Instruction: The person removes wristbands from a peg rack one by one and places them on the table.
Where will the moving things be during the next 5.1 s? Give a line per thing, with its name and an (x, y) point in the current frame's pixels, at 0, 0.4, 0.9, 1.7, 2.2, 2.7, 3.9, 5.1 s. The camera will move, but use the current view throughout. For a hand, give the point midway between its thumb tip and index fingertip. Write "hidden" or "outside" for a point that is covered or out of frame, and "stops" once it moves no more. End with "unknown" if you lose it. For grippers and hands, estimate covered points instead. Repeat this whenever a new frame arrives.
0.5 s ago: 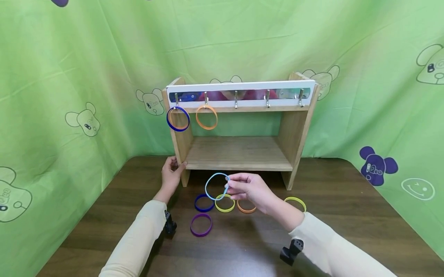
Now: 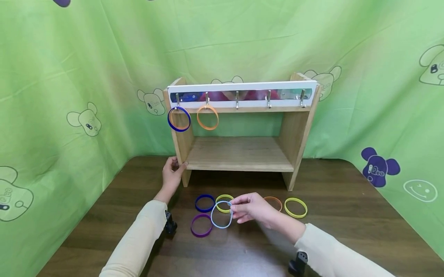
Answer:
light blue wristband: (222, 215) (224, 223) stops
right hand: (242, 207) (243, 216) (244, 218) (243, 220) (243, 221) (244, 221) (232, 150) (226, 125)

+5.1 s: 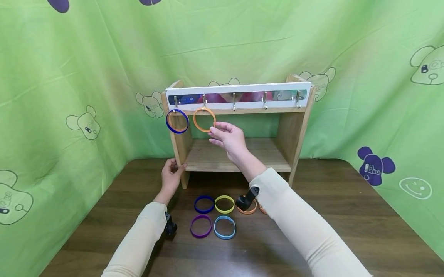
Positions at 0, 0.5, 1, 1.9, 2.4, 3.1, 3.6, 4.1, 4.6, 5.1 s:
orange wristband: (205, 120) (204, 119) (205, 112) (221, 136) (233, 153) (245, 182) (252, 198) (251, 214) (250, 223) (249, 224)
right hand: (223, 126) (224, 124) (225, 119) (243, 138) (255, 153) (268, 183) (275, 198) (272, 214) (271, 222) (270, 223)

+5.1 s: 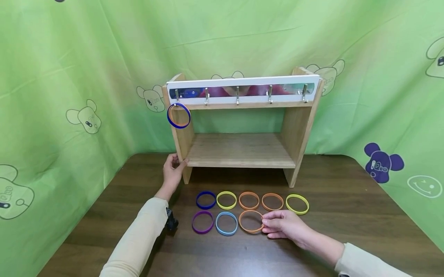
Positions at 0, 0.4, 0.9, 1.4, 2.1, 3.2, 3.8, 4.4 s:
right hand: (273, 221) (273, 222) (274, 223) (276, 220) (259, 181) (208, 128) (198, 121) (198, 121)

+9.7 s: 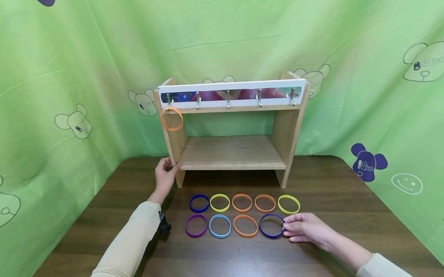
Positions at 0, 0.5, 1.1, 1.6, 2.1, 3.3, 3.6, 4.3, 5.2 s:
right hand: (294, 226) (295, 225) (294, 224) (293, 215) (278, 200) (216, 148) (204, 138) (193, 124) (191, 120)

